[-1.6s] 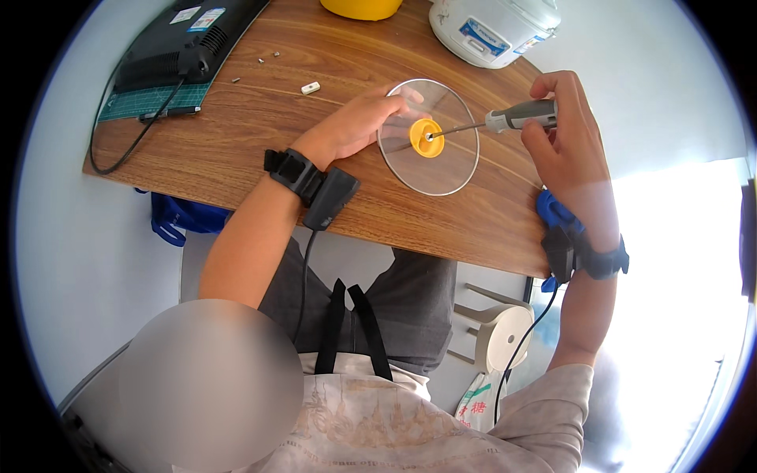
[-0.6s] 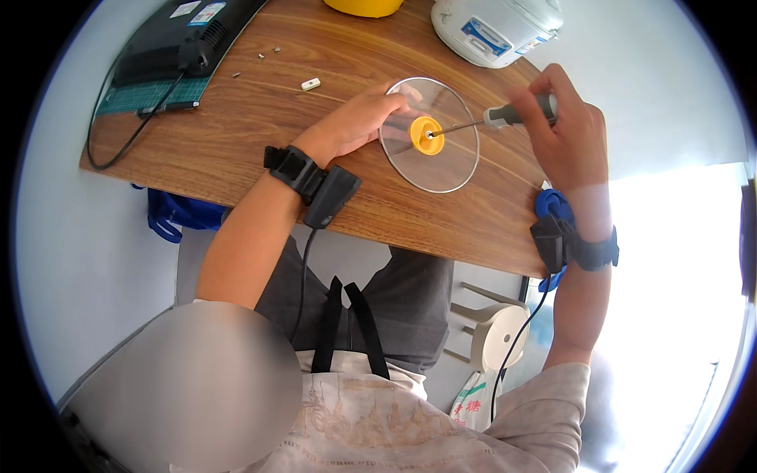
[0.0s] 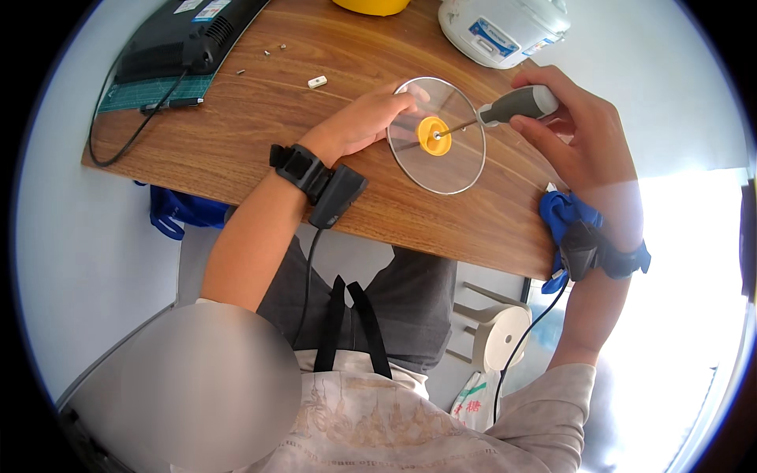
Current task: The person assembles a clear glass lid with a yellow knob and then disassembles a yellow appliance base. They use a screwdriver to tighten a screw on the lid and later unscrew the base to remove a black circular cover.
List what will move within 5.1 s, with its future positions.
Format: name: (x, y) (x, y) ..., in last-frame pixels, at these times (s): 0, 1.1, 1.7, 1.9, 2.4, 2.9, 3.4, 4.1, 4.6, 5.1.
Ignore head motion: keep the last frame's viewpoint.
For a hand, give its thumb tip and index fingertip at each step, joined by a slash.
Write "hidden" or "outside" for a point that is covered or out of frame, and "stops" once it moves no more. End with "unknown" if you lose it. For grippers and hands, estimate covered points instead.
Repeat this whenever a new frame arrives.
grey-handled screwdriver: (491, 114) (507, 114) (507, 118) (511, 135) (520, 157) (514, 156) (511, 156) (507, 153) (504, 158) (500, 162)
right hand: (513, 118)/(519, 88) (519, 90)/(539, 107) (523, 108)/(538, 102) (530, 141)/(547, 131) (540, 180)/(541, 159) (524, 166)/(530, 155) (522, 164)/(528, 154) (524, 166)/(527, 148) (517, 170)/(524, 162) (514, 166)/(521, 163)

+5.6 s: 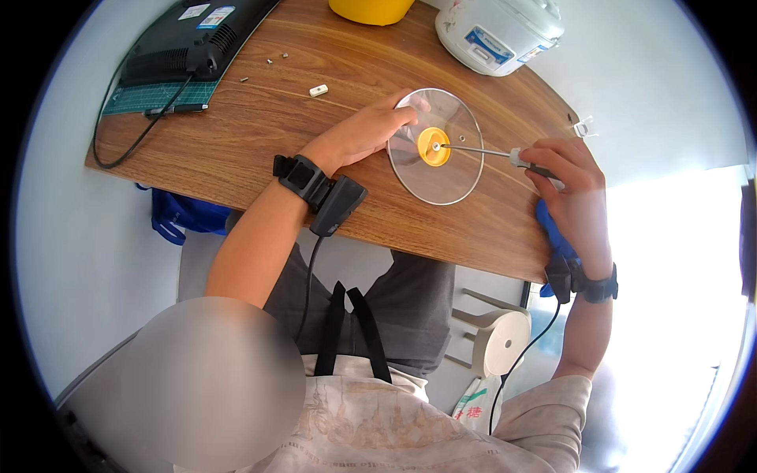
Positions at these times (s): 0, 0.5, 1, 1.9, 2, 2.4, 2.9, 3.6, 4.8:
grey-handled screwdriver: (511, 155) (506, 153) (511, 152) (504, 133) (504, 131) (502, 130) (506, 144) (490, 167) (501, 152)
left hand: (413, 119)/(427, 112) (414, 120)/(428, 111) (413, 121)/(427, 112) (421, 120)/(435, 108) (422, 122)/(433, 111) (422, 123)/(426, 102) stops
right hand: (531, 175)/(526, 158) (528, 168)/(521, 158) (531, 168)/(525, 157) (528, 140)/(523, 131) (527, 136)/(521, 128) (525, 139)/(514, 128) (526, 156)/(516, 136) (498, 184)/(507, 173) (530, 170)/(518, 153)

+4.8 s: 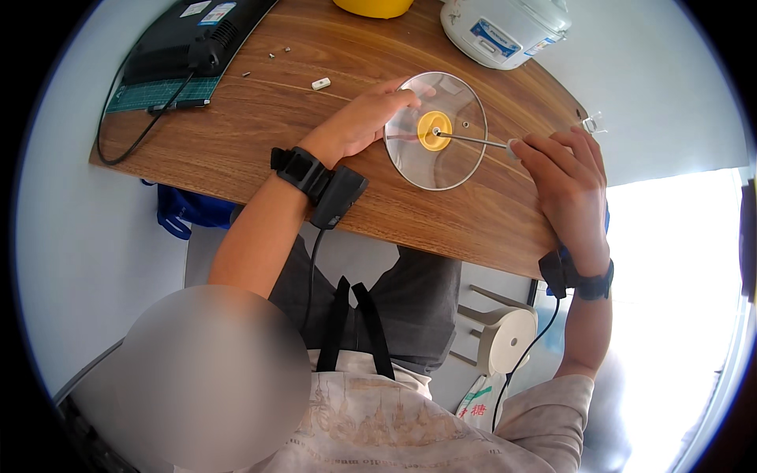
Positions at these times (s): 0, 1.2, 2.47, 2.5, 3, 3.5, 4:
grey-handled screwdriver: (507, 145) (509, 147) (500, 131) (500, 131) (498, 141) (494, 160) (532, 141)
right hand: (537, 165)/(525, 147) (532, 166)/(524, 148) (535, 146)/(510, 124) (534, 144)/(510, 124) (513, 155)/(513, 136) (498, 175)/(515, 174) (528, 157)/(535, 152)

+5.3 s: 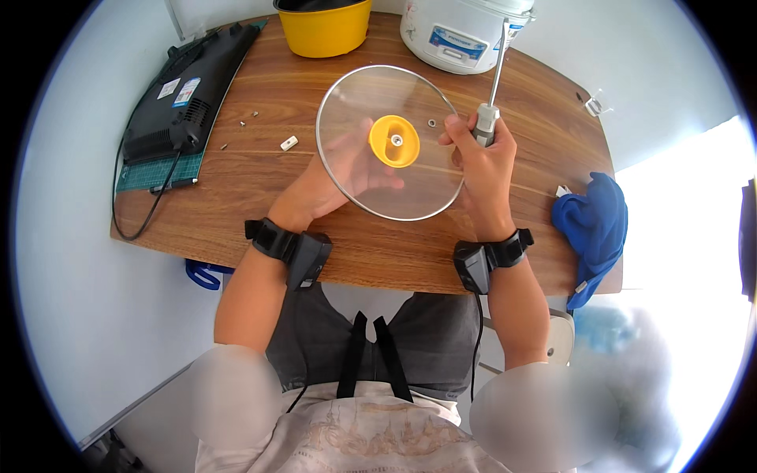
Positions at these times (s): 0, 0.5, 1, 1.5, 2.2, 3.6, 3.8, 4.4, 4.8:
glass lid with yellow knob: (393, 142) (389, 147) (217, 94) (153, 98) (163, 106) (154, 110) stops
grey-handled screwdriver: (490, 106) (473, 104) (483, 105) (480, 107) (476, 114) (492, 108) (533, 143) (536, 169) (515, 160)
yellow electric cooker pot: (324, 22) (324, 22) (324, 22) (324, 22) (324, 22) (321, 87) (382, 166) (426, 198) (418, 197)
left hand: (367, 117)/(399, 128) (357, 131)/(388, 128) (215, 85)/(215, 75) (161, 80)/(152, 85) (163, 104)/(156, 93) (218, 71)/(250, 64) (261, 163)/(300, 148) (346, 206)/(352, 165) (343, 203)/(355, 167)
right hand: (450, 117)/(466, 129) (439, 118)/(450, 131) (463, 115)/(463, 125) (461, 119)/(463, 131) (460, 125)/(466, 135) (468, 122)/(463, 132) (517, 142)/(502, 132) (521, 173)/(512, 149) (500, 163)/(492, 146)

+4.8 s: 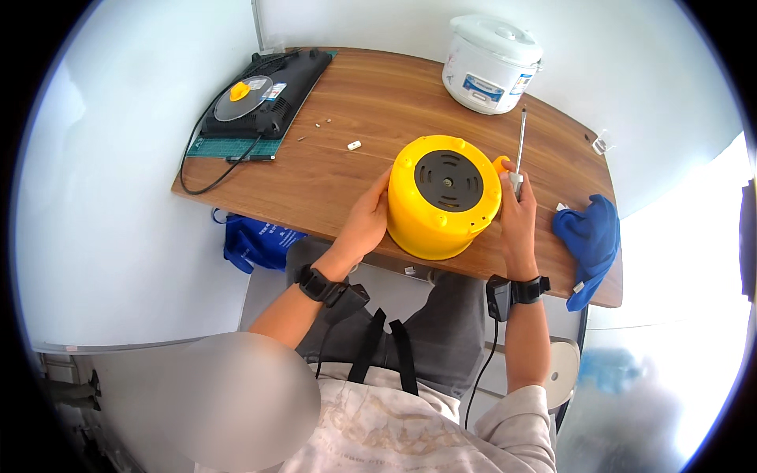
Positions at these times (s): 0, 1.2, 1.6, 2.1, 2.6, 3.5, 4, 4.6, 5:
grey-handled screwdriver: (517, 173) (539, 166) (521, 158) (510, 156) (507, 155) (508, 148) (505, 149) (505, 152) (494, 146)
left hand: (388, 192)/(400, 169) (452, 225)/(444, 153) (460, 222)/(441, 152) stops
right hand: (505, 173)/(501, 163) (549, 152)/(563, 152) (524, 135)/(546, 140) (517, 138)/(532, 129) (512, 140)/(529, 127) (514, 130)/(530, 112) (516, 128)/(536, 110) (515, 132)/(534, 113) (491, 114)/(518, 114)

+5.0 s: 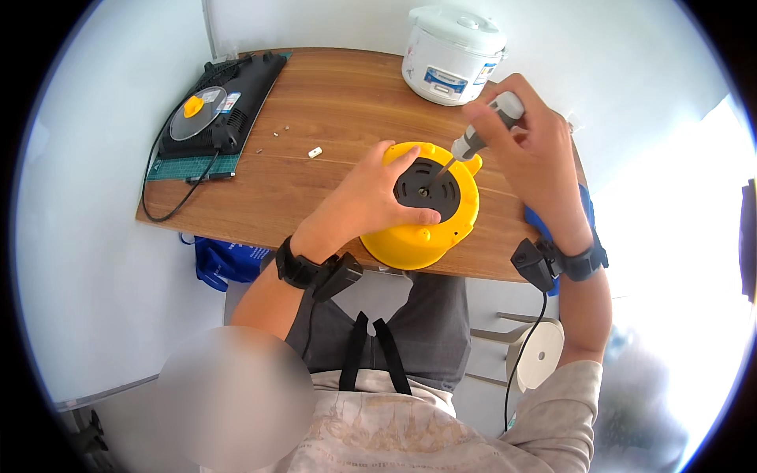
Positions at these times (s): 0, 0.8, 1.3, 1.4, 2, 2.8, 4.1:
grey-handled screwdriver: (466, 147) (471, 148) (458, 149) (460, 146) (466, 151) (451, 150) (453, 148)
right hand: (462, 114)/(490, 111) (478, 118)/(503, 128) (450, 129)/(495, 138) (455, 127)/(496, 135) (463, 138)/(492, 126) (441, 129)/(474, 103) (456, 141)/(472, 110)

